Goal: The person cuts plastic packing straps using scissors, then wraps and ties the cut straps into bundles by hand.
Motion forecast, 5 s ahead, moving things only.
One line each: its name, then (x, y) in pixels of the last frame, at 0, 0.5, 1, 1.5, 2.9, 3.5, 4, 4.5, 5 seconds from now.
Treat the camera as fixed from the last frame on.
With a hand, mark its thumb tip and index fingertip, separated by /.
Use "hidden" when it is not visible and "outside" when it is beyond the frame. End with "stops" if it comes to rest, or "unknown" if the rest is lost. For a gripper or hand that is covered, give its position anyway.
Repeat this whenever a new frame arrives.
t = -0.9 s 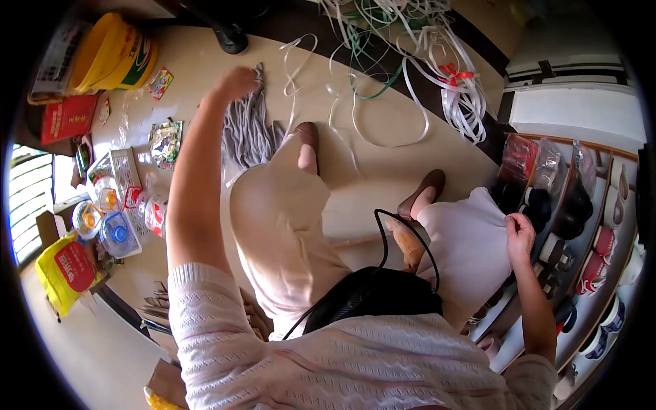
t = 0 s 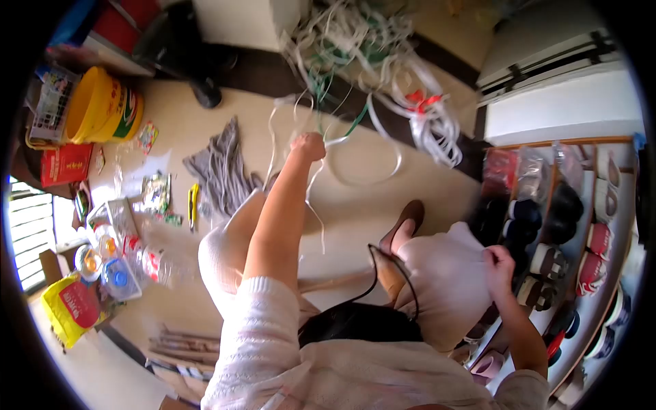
white plastic packing strap: (319, 162) (380, 217) (412, 235) (521, 227) (361, 185) (411, 225) (416, 230) (416, 225) (434, 194)
left hand: (318, 151)/(316, 149) (384, 200)/(375, 197) (371, 215)/(369, 210) (396, 186)/(394, 185) (294, 105)/(309, 107) (401, 195)/(400, 188) (429, 206)/(429, 222) (410, 218)/(418, 213) (403, 188)/(406, 176)
right hand: (485, 254)/(485, 255) (479, 249)/(481, 247) (449, 219)/(447, 221) (617, 202)/(608, 206) (402, 217)/(391, 222) (428, 209)/(427, 202) (452, 176)/(430, 169) (462, 167)/(436, 165) (459, 171)/(456, 164)

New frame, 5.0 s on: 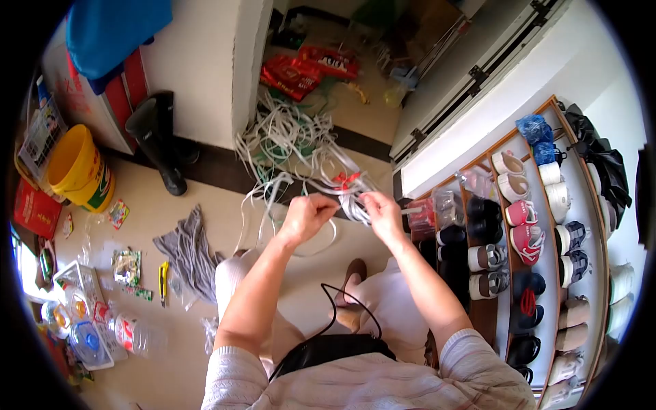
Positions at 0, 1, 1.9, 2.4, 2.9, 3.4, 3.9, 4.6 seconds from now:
white plastic packing strap: (348, 202) (363, 207) (288, 207) (312, 225) (358, 214) (375, 206) (353, 238) (345, 231)
left hand: (334, 210)/(334, 205) (350, 214)/(353, 225) (300, 173)/(301, 187) (306, 173)/(312, 193) (362, 223)/(363, 216) (368, 249)/(367, 240) (345, 239)/(343, 232) (332, 208)/(343, 200)
right hand: (365, 197)/(363, 195) (390, 163)/(384, 168) (322, 231)/(315, 234) (307, 234)/(307, 235) (381, 172)/(374, 184) (383, 164)/(375, 173) (354, 235)/(345, 251) (337, 242)/(335, 242)

